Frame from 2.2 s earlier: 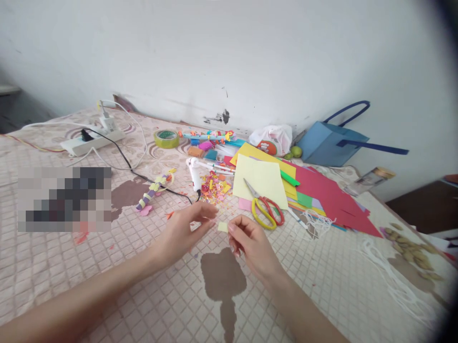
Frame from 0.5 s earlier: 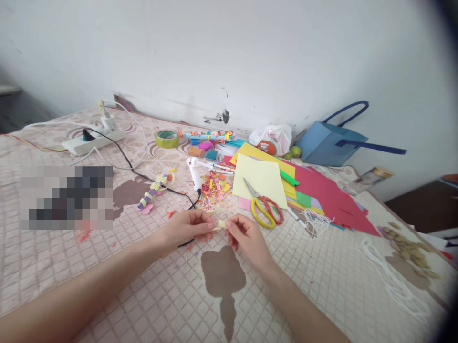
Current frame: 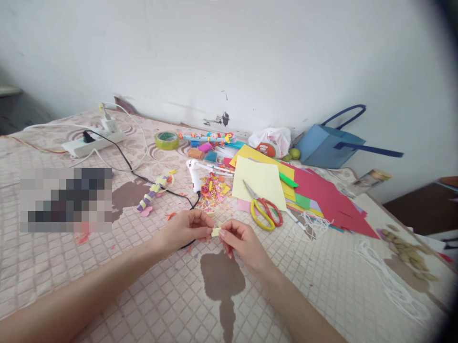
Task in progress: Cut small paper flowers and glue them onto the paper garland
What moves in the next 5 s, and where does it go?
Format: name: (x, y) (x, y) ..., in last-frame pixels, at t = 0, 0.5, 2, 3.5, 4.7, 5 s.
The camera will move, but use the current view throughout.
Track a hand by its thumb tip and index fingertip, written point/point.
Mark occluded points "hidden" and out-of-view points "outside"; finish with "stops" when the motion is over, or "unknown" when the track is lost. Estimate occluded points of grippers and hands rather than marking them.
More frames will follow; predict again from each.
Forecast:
yellow and red scissors: (262, 208) (262, 208) (262, 208) (266, 196) (224, 236) (222, 238)
small pale yellow paper piece: (216, 232) (215, 225) (214, 222) (208, 212) (196, 200) (197, 201)
left hand: (217, 231)/(213, 229) (216, 225)/(213, 221) (214, 217)/(211, 219) (209, 211)/(203, 214) (199, 198)/(194, 201) (200, 199)/(196, 202)
right hand: (220, 230)/(221, 237) (219, 220)/(221, 230) (223, 222)/(217, 221) (264, 200)/(263, 201) (215, 240)/(223, 248) (214, 241)/(224, 249)

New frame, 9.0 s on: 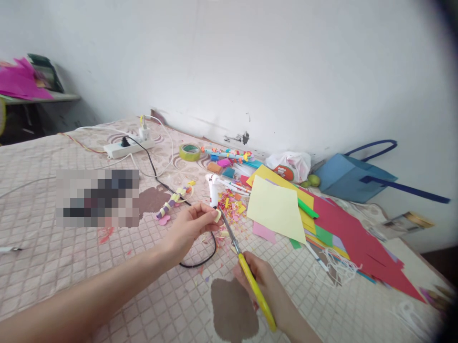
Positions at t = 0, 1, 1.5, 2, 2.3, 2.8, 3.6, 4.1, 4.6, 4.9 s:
yellow and red scissors: (243, 262) (248, 263) (248, 264) (248, 263) (253, 258) (262, 249) (261, 249) (256, 259) (245, 265) (245, 265)
small pale yellow paper piece: (217, 216) (218, 218) (218, 218) (218, 218) (223, 228) (236, 257) (236, 252) (230, 235) (221, 218) (221, 218)
left hand: (220, 212)/(216, 217) (222, 214)/(216, 218) (222, 215)/(216, 218) (222, 215)/(216, 218) (228, 225)/(221, 229) (245, 257)/(235, 255) (239, 257)/(234, 255) (235, 233)/(225, 238) (223, 215)/(218, 220) (222, 214)/(218, 221)
right hand: (230, 263)/(242, 277) (236, 267)/(247, 278) (236, 267)/(249, 279) (237, 267)/(248, 280) (239, 260)/(245, 270) (240, 255)/(246, 256) (243, 250)/(246, 254) (239, 256)/(243, 266) (231, 268)/(242, 277) (232, 268)/(244, 277)

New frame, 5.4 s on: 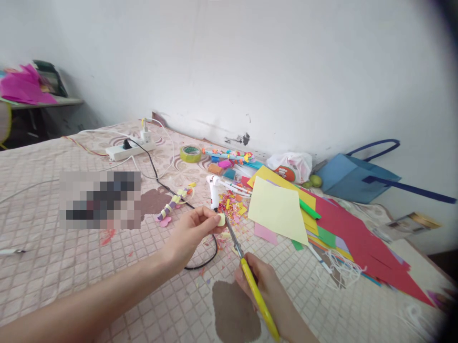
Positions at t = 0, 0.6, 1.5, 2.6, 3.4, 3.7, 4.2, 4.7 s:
yellow and red scissors: (245, 267) (246, 267) (245, 267) (264, 251) stops
small pale yellow paper piece: (221, 219) (221, 219) (219, 217) (238, 255) (240, 253) (241, 253) (248, 252) (241, 255)
black smartphone: (103, 198) (103, 198) (103, 198) (103, 198) (125, 182) (132, 177) stops
left hand: (222, 216)/(218, 222) (221, 216)/(218, 222) (220, 213)/(217, 218) (179, 214)/(175, 199) unknown
right hand: (234, 267)/(246, 281) (234, 269)/(247, 280) (233, 271)/(248, 283) (242, 256)/(251, 257) (245, 252)/(253, 254) (246, 253)/(253, 253) (247, 255)/(255, 255) (245, 253)/(251, 254)

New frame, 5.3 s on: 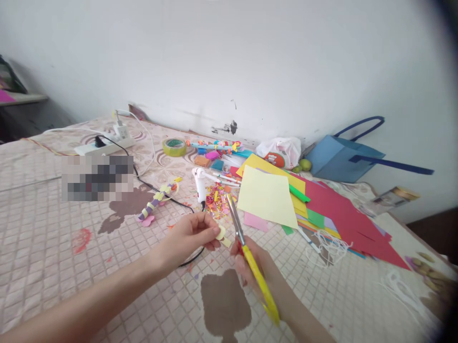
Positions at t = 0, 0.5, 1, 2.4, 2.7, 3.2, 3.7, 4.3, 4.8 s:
yellow and red scissors: (248, 254) (247, 259) (248, 262) stops
small pale yellow paper piece: (220, 232) (212, 219) (209, 223) stops
left hand: (226, 229)/(217, 234) (214, 216)/(209, 222) (213, 220)/(206, 223) stops
right hand: (232, 253)/(235, 260) (233, 264)/(247, 273) (237, 271)/(251, 276) stops

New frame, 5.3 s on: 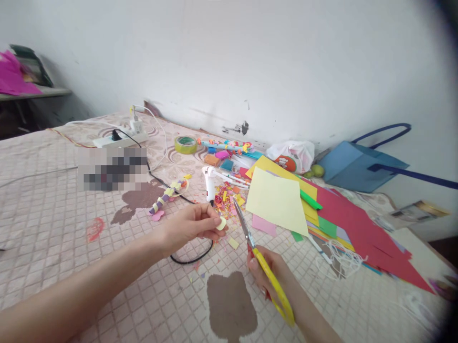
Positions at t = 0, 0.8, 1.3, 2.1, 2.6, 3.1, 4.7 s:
yellow and red scissors: (259, 257) (251, 264) (252, 265) (252, 265) (252, 266) (252, 265) hidden
right hand: (243, 259)/(253, 270) (235, 265)/(247, 276) (239, 270)/(252, 279) stops

